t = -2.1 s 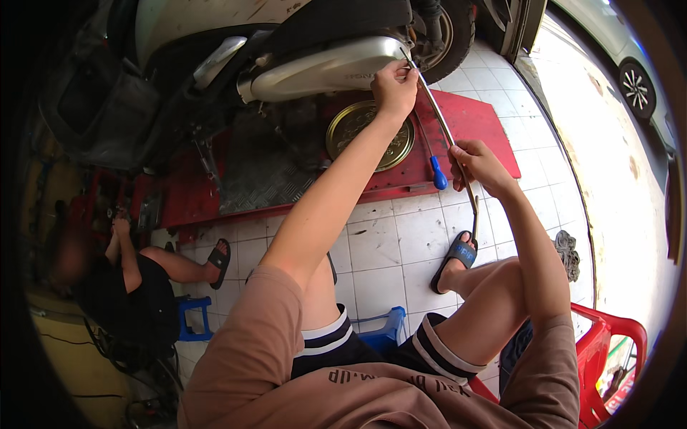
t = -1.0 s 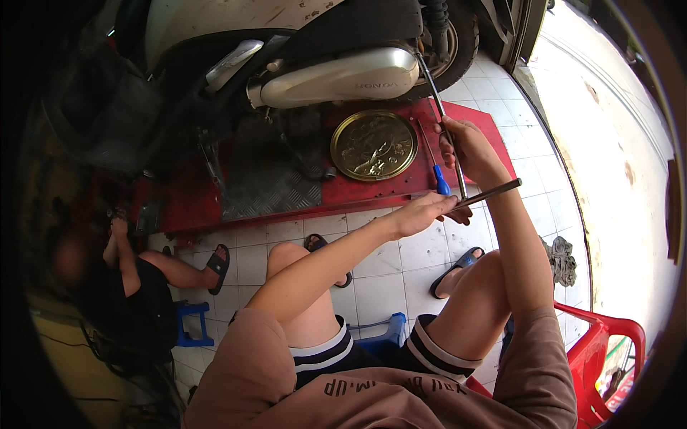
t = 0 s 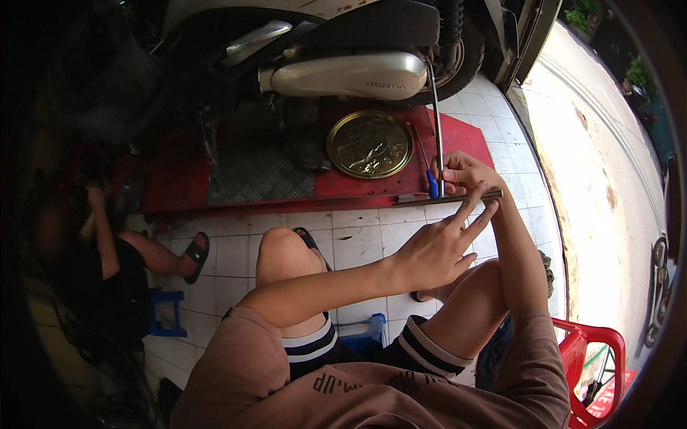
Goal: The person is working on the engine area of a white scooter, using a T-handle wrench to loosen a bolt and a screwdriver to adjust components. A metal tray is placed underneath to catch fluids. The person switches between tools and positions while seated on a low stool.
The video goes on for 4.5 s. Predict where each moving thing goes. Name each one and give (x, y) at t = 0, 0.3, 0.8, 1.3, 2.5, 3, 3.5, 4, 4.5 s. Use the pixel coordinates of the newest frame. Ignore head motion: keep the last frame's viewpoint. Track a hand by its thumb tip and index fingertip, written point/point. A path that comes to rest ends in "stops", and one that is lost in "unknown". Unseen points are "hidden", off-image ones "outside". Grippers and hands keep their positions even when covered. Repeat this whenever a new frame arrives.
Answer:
steel T-handle socket wrench: (438, 133) (441, 134) (431, 124) (432, 123) (426, 124) (429, 116) (432, 120) (429, 121) (433, 117)
left hand: (472, 253)/(487, 208) (427, 241)/(412, 190) (419, 226)/(395, 172) (439, 232)/(434, 178) (434, 237)/(437, 184) (431, 218)/(427, 168) (427, 225)/(411, 166) (436, 190)/(424, 178) (433, 179)/(433, 134)
right hand: (441, 174)/(437, 180) (439, 161)/(433, 170) (425, 143)/(415, 148) (444, 133)/(434, 131) (435, 128)/(421, 128) (438, 124)/(424, 122) (440, 121)/(427, 121) (434, 119)/(421, 120) (445, 145)/(428, 151)

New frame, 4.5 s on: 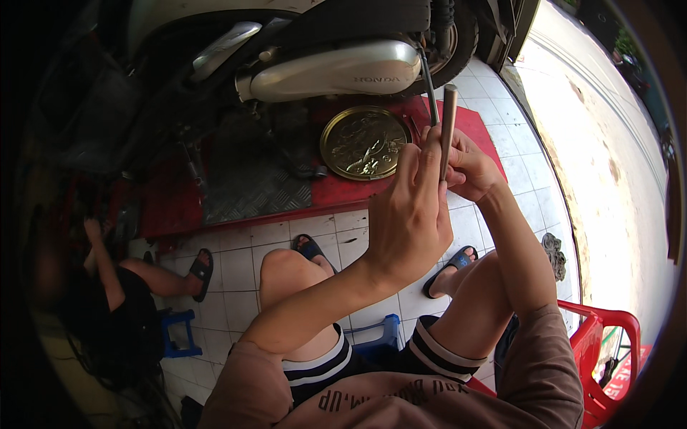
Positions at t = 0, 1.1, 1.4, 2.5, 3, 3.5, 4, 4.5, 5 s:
steel T-handle socket wrench: (434, 114) (429, 118) (431, 116) (447, 120) (450, 120) (455, 120) (457, 120) (456, 118) (448, 129)
left hand: (439, 186)/(436, 135) (460, 220)/(460, 149) (472, 219)/(475, 184) (450, 195)/(429, 221) (449, 197)/(411, 219) (450, 193)/(429, 216) (452, 194)/(428, 214) (453, 195)/(430, 211) (435, 216)/(412, 216)
right hand: (449, 146)/(430, 153) (440, 135)/(422, 138) (441, 133)/(424, 134) (450, 123)/(456, 142) (451, 124)/(458, 143) (456, 120)/(462, 142) (458, 119)/(465, 140) (458, 117)/(463, 138) (442, 132)/(452, 152)

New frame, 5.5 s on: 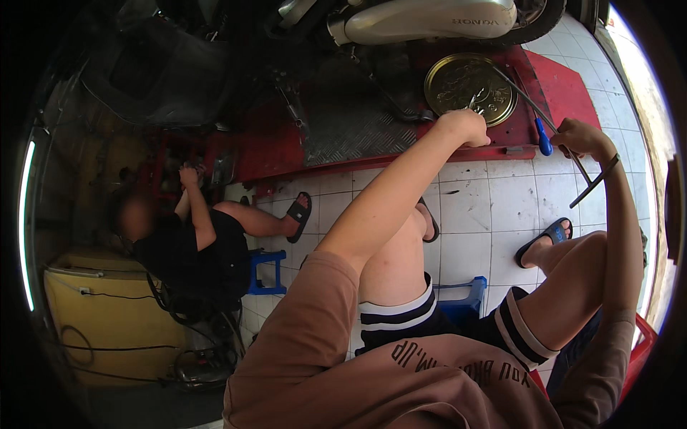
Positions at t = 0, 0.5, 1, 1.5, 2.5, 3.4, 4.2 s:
steel T-handle socket wrench: (549, 122) (546, 122) (554, 123) (539, 114) (525, 106) (489, 92) (476, 86)
small dark bolt: hidden hidden (476, 91) (467, 92) (448, 74) outside outside
left hand: (486, 142)/(464, 141) (463, 100)/(460, 98) (475, 94)/(471, 91) (465, 94)/(466, 90) (450, 72)/(455, 72) (439, 3)/outside outside
right hand: (552, 140)/(563, 152) (555, 128)/(568, 142) (559, 125)/(571, 137) (550, 118)/(563, 132) (547, 117)/(557, 133) (485, 96)/(485, 122) (467, 83)/(467, 108)

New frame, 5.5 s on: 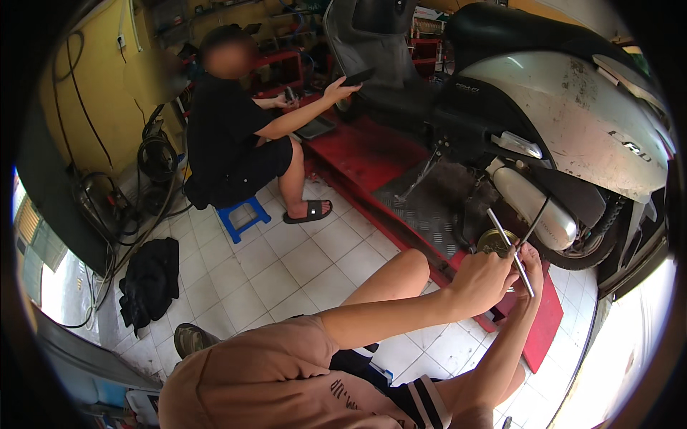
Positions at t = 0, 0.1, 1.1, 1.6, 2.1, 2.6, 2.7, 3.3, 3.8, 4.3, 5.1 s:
steel T-handle socket wrench: (528, 234) (524, 235) (532, 229) (531, 230) (530, 230) (528, 229) (530, 225) (527, 227) (526, 228) (532, 231) (537, 306)
left hand: (510, 276)/(513, 252) (515, 278)/(521, 253) (502, 285)/(508, 244) (505, 279)/(511, 242) (504, 282)/(510, 249) (504, 282)/(512, 249) (509, 283)/(517, 248) (511, 284)/(516, 258) (524, 256)/(510, 234) (528, 262)/(524, 236) (480, 268)/(485, 272)
right hand: (525, 244)/(516, 245) (522, 242)/(514, 244) (529, 235)/(520, 232) (528, 237)/(518, 233) (527, 234)/(517, 232) (528, 233)/(518, 230) (528, 232)/(518, 229) (523, 230)/(514, 228) (526, 231)/(517, 229) (531, 236)/(521, 235) (536, 325)/(535, 334)

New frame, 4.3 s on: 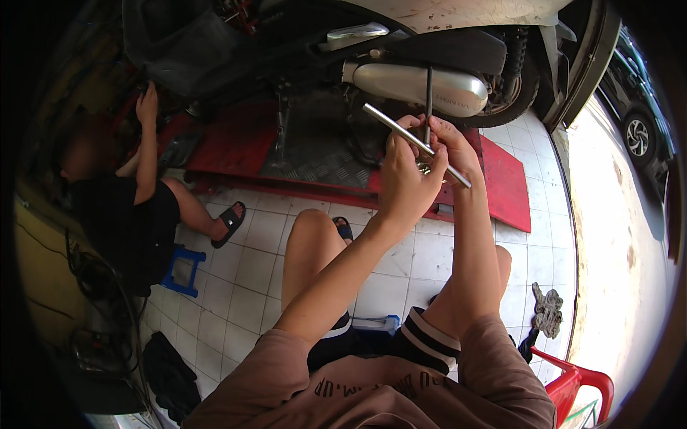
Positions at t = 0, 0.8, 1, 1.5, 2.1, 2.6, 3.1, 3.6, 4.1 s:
steel T-handle socket wrench: (428, 114) (489, 185) (488, 184) (479, 182) (474, 177) (472, 181) (465, 169) (450, 134) (435, 130)
small dark bolt: hidden hidden hidden hidden (422, 142) (421, 142) (409, 112) (393, 76) (398, 62)
left hand: (443, 152)/(420, 126) (409, 174)/(417, 174) (418, 178)/(434, 181) (415, 181)/(423, 181) (418, 146)/(419, 142) (419, 145)/(422, 141) (415, 134)/(420, 130) (397, 89)/(402, 78) (405, 82)/(400, 58)
right hand: (431, 120)/(419, 125) (499, 207)/(505, 217) (498, 201)/(503, 214) (487, 197)/(491, 209) (490, 198)/(495, 210) (486, 196)/(492, 208) (488, 191)/(496, 201) (472, 170)/(477, 181) (435, 152)/(440, 165)

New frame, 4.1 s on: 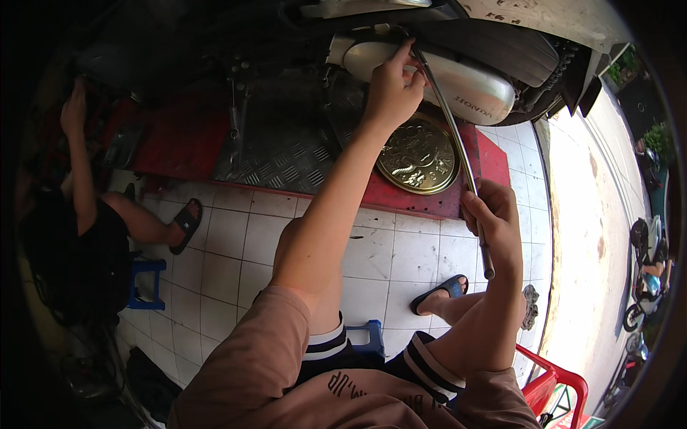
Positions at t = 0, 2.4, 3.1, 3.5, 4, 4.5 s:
steel T-handle socket wrench: (462, 154) (410, 136) (412, 127) (412, 136) (411, 129) (403, 131)
left hand: (420, 73)/(418, 39) (437, 284)/(409, 208) (428, 280)/(400, 209) (424, 276)/(408, 212) (408, 278)/(397, 206) (404, 256)/(359, 179)
right hand: (464, 192)/(467, 207) (411, 149)/(385, 150) (412, 148)/(384, 146) (413, 147)/(387, 145) (410, 151)/(383, 145) (403, 146)/(381, 143)

